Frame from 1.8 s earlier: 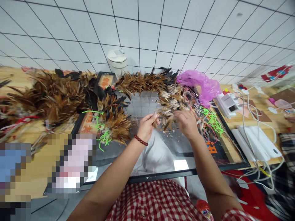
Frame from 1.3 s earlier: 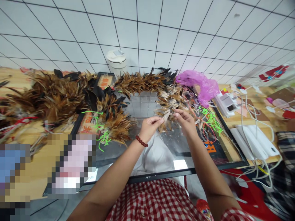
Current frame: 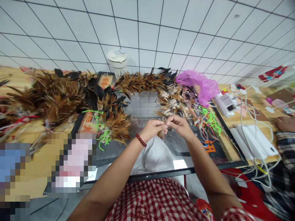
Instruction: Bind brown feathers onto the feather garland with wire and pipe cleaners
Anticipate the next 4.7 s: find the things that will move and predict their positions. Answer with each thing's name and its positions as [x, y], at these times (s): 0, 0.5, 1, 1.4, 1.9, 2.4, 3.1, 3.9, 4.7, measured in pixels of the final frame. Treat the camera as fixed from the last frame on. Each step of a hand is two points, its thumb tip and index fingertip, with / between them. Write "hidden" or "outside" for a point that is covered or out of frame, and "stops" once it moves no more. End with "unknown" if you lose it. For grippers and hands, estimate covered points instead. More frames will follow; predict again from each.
small bunch of brown feathers: [163, 130] [157, 123] [156, 124] [155, 123] [154, 122] [159, 125] [158, 124] [158, 123] [159, 126]
brown feather with pale base: hidden hidden [166, 112] [164, 112] [169, 112] [163, 119] [160, 120] [162, 118] [161, 121]
left hand: [170, 126]/[167, 130] [161, 117]/[160, 118] [160, 116]/[159, 118] [159, 115]/[158, 117] [157, 114]/[156, 116] [164, 119]/[164, 121] [162, 118]/[162, 119] [161, 118]/[160, 119] [165, 119]/[163, 121]
right hand: [167, 122]/[168, 124] [171, 110]/[168, 109] [171, 111]/[168, 110] [168, 111]/[168, 112] [174, 110]/[174, 114] [165, 118]/[165, 122] [164, 116]/[164, 115] [166, 119]/[166, 120] [166, 115]/[162, 114]

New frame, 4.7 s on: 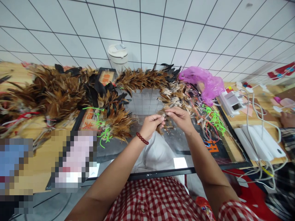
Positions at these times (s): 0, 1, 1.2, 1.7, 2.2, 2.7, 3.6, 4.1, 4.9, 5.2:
small bunch of brown feathers: [160, 125] [160, 125] [161, 126] [155, 124] [160, 122] [159, 125] [153, 110] [155, 108] [159, 108] [160, 108]
slender brown feather: hidden hidden hidden [168, 125] [164, 118] [160, 127] hidden hidden hidden hidden
brown feather with white fluff: hidden hidden hidden hidden hidden hidden hidden [170, 107] [164, 106] [166, 97]
left hand: [167, 118]/[165, 120] [167, 118]/[165, 120] [168, 119]/[167, 121] [161, 114]/[161, 117] [166, 118]/[165, 120] [165, 117]/[164, 119] [155, 101]/[155, 103] [158, 99]/[157, 101] [163, 102]/[162, 104] [164, 104]/[164, 106]
right hand: [168, 113]/[164, 112] [166, 116]/[164, 113] [165, 115]/[165, 117] [172, 124]/[170, 126] [167, 117]/[165, 111] [168, 115]/[165, 116] [173, 105]/[166, 106] [175, 108]/[171, 110] [172, 102]/[165, 103] [174, 99]/[169, 97]

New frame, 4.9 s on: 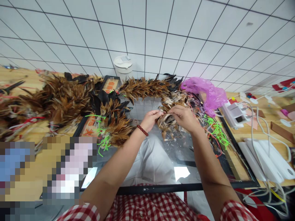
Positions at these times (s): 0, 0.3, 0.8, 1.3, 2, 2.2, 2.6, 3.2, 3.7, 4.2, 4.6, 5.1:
brown feather with white fluff: [165, 117] [168, 108] [166, 115] [162, 117] [161, 114] [162, 116] hidden hidden hidden hidden hidden hidden
left hand: [164, 113]/[163, 114] [165, 115]/[165, 116] [165, 113]/[164, 114] [165, 114]/[165, 115] [164, 113]/[162, 118] [165, 114]/[164, 118] [162, 111]/[162, 114] [162, 110]/[161, 113] [164, 112]/[163, 114] [166, 114]/[165, 116] [163, 111]/[162, 114] [160, 109]/[159, 112]
right hand: [173, 113]/[166, 114] [175, 110]/[170, 107] [170, 112]/[171, 114] [167, 111]/[165, 113] [165, 113]/[160, 108] [165, 113]/[164, 114] [169, 114]/[168, 115] [173, 114]/[169, 115] [166, 113]/[164, 112] [167, 112]/[166, 114] [172, 111]/[171, 111] [174, 111]/[171, 110]

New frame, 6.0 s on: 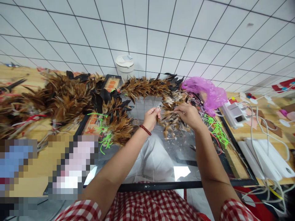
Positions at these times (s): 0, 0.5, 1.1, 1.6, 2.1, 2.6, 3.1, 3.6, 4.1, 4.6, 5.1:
small brown feather: [171, 112] [167, 113] [164, 116] hidden hidden hidden hidden hidden hidden hidden hidden
small brown feather: hidden hidden hidden [170, 116] [169, 110] [172, 110] [171, 116] [166, 115] [165, 115] stops
left hand: [160, 107]/[160, 111] [162, 108]/[162, 112] [166, 112]/[165, 115] [162, 108]/[161, 112] [166, 112]/[165, 115] [166, 112]/[165, 115] [164, 111]/[164, 114] [167, 112]/[166, 115] [167, 114]/[167, 116] [167, 112]/[167, 116] [167, 112]/[165, 117]
right hand: [177, 111]/[173, 112] [172, 112]/[168, 108] [169, 111]/[167, 106] [173, 113]/[171, 114] [174, 109]/[172, 107] [173, 107]/[173, 108] [172, 115]/[172, 117] [169, 111]/[168, 112] [168, 112]/[167, 113] [167, 111]/[165, 114] [166, 111]/[164, 109]

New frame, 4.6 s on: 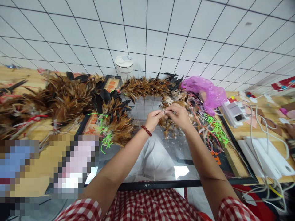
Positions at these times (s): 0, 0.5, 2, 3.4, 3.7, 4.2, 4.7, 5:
small bunch of brown feathers: [162, 117] [163, 116] [161, 116] [156, 114] stops
left hand: [166, 112]/[167, 115] [167, 112]/[165, 117] [165, 111]/[165, 113] [159, 106]/[158, 110] stops
right hand: [167, 110]/[165, 113] [166, 110]/[164, 109] [167, 112]/[166, 113] [171, 111]/[170, 112] [164, 116]/[162, 115] [175, 113]/[173, 111] [168, 113]/[165, 112] [174, 108]/[171, 109]

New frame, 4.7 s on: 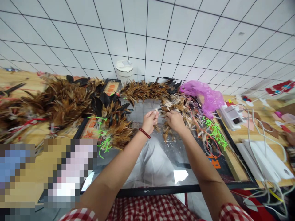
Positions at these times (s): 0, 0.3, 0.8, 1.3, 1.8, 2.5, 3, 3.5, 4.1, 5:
small brown feather: hidden hidden hidden hidden hidden hidden [167, 119] [158, 121] [160, 119] [163, 114]
left hand: [158, 110]/[158, 114] [158, 110]/[158, 114] [158, 110]/[158, 114] [158, 110]/[157, 114] [158, 110]/[158, 114] [158, 110]/[158, 114] [157, 110]/[157, 114] [157, 110]/[156, 112] [161, 112]/[160, 114] [163, 114]/[163, 117]
right hand: [167, 116]/[165, 115] [173, 112]/[170, 113] [167, 117]/[162, 116] [176, 107]/[175, 100] [176, 113]/[172, 112] [173, 111]/[171, 111] [170, 117]/[169, 118] [162, 119]/[163, 121] [163, 114]/[164, 115] [167, 111]/[163, 108]

